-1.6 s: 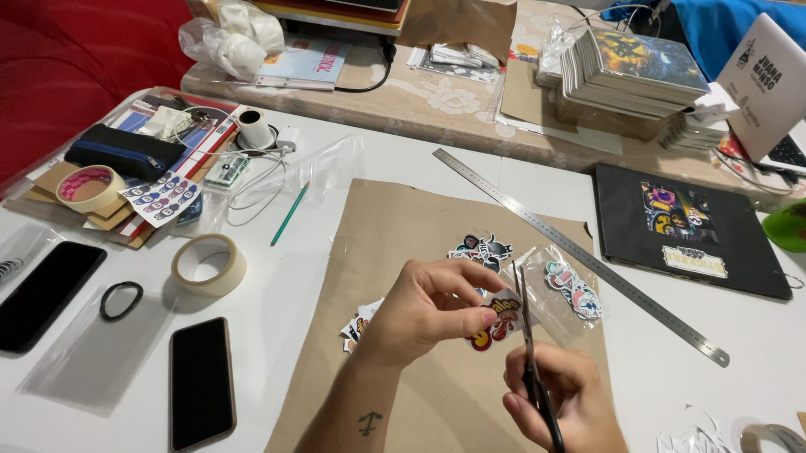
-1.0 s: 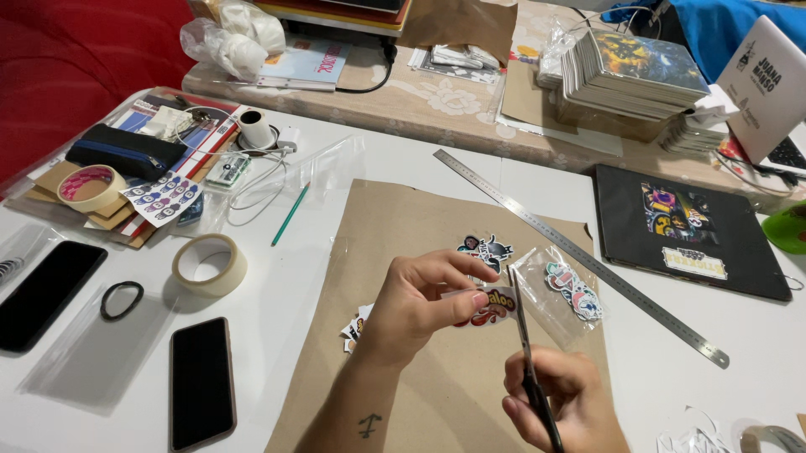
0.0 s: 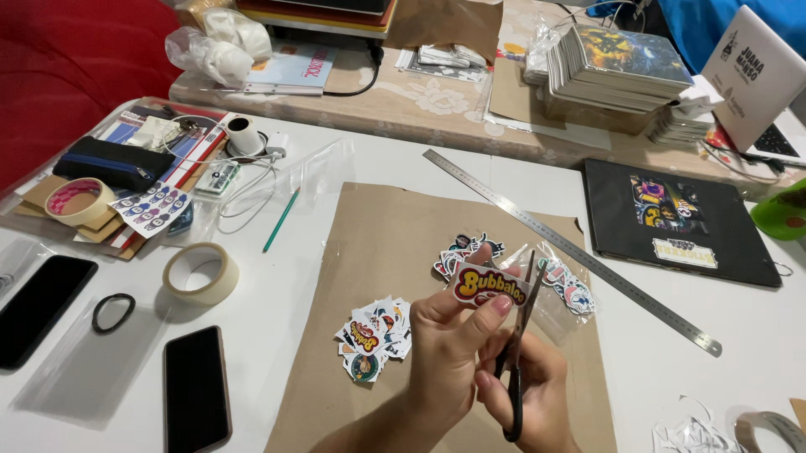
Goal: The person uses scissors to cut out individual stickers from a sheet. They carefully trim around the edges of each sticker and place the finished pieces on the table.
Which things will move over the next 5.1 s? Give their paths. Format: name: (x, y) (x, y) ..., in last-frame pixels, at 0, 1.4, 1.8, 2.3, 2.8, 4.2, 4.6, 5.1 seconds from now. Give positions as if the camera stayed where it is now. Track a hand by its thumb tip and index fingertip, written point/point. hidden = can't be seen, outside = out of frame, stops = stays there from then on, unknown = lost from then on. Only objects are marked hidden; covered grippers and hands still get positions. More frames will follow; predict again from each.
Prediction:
left hand: (506, 300)/(500, 257) (496, 306)/(499, 296) (491, 315)/(493, 303) (496, 316)/(498, 303) (496, 314)/(497, 308) (498, 307)/(499, 312) (491, 306)/(488, 307) (491, 315)/(484, 314)
right hand: (476, 372)/(488, 371) (490, 392)/(507, 388) (492, 398)/(510, 394) (488, 392)/(502, 383) (480, 385)/(495, 375) (490, 387)/(509, 385) (493, 395)/(509, 392) (492, 401)/(510, 394)

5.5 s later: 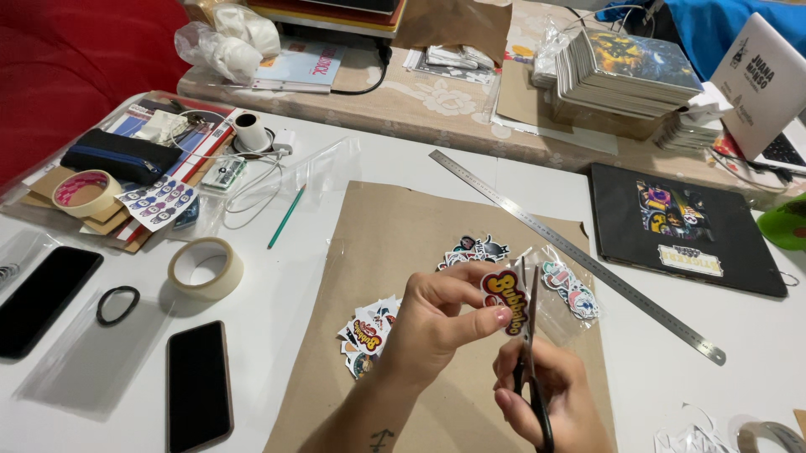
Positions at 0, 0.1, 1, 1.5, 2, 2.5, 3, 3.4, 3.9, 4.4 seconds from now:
Bubbaloo logo sticker: (505, 299) (507, 299) (512, 294) (508, 302) (504, 303) (503, 310) (502, 313) (502, 318) (498, 326) (503, 326)
left hand: (507, 314)/(505, 312) (510, 314)/(507, 313) (520, 319)/(526, 305) (510, 303)/(511, 309) (506, 303)/(504, 311) (506, 312)/(504, 306) (501, 315)/(495, 317) (502, 320)/(495, 316) (499, 329)/(492, 328) (505, 329)/(498, 330)
right hand: (493, 391)/(506, 381) (493, 388)/(507, 380) (498, 383)/(513, 379) (495, 382)/(508, 378) (497, 387)/(514, 387) (495, 389)/(512, 388) (495, 394)/(514, 393) (499, 396)/(516, 394) (509, 412)/(529, 406) (504, 404)/(515, 395)

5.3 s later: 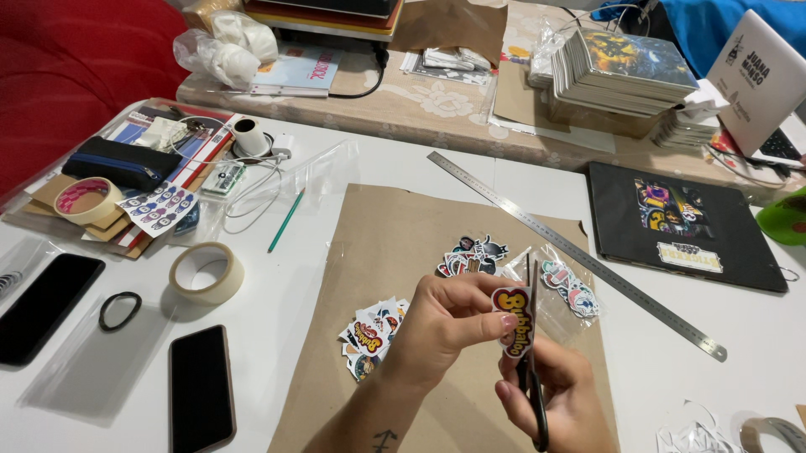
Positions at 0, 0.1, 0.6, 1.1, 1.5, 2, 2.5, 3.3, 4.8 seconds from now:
Bubbaloo logo sticker: (513, 321) (512, 321) (509, 314) (501, 310) (493, 301) (488, 287) (496, 295) (484, 295) (482, 309)
left hand: (511, 321)/(511, 319) (511, 320)/(511, 318) (505, 317)/(506, 315) (498, 308)/(500, 307) (492, 298)/(493, 302) (501, 290)/(507, 276) (512, 305)/(513, 299) (504, 298)/(509, 286) (504, 317)/(496, 313)
right hand: (496, 380)/(508, 379) (496, 381)/(508, 379) (499, 382)/(515, 383) (501, 385)/(518, 388) (502, 388)/(519, 390) (490, 381)/(502, 379) (494, 383)/(507, 377) (495, 387)/(508, 389) (509, 403)/(528, 402)

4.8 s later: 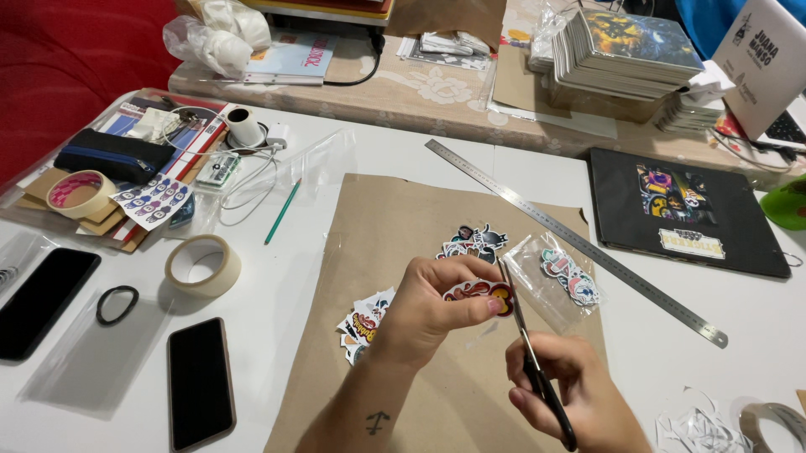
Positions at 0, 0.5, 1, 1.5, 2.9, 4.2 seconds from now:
black-handled scissors: (529, 352) (528, 349) (527, 344) (570, 347) (528, 375) (495, 372)
Bubbaloo logo sticker: (480, 298) (485, 301) (492, 301) (503, 290) (471, 268) (471, 268)
Bubbaloo logo sticker: (364, 327) (364, 327) (364, 327) (364, 327) (364, 327) (404, 316)
left hand: (502, 306)/(494, 301) (508, 310)/(504, 305) (515, 310)/(512, 305) (520, 296)/(523, 288) (385, 282)/(388, 278) (410, 321)/(413, 316)
right hand: (507, 391)/(526, 390) (502, 389)/(518, 384) (498, 377)/(514, 378) (537, 383)/(544, 379) (524, 378)/(509, 362) (453, 400)/(470, 369)

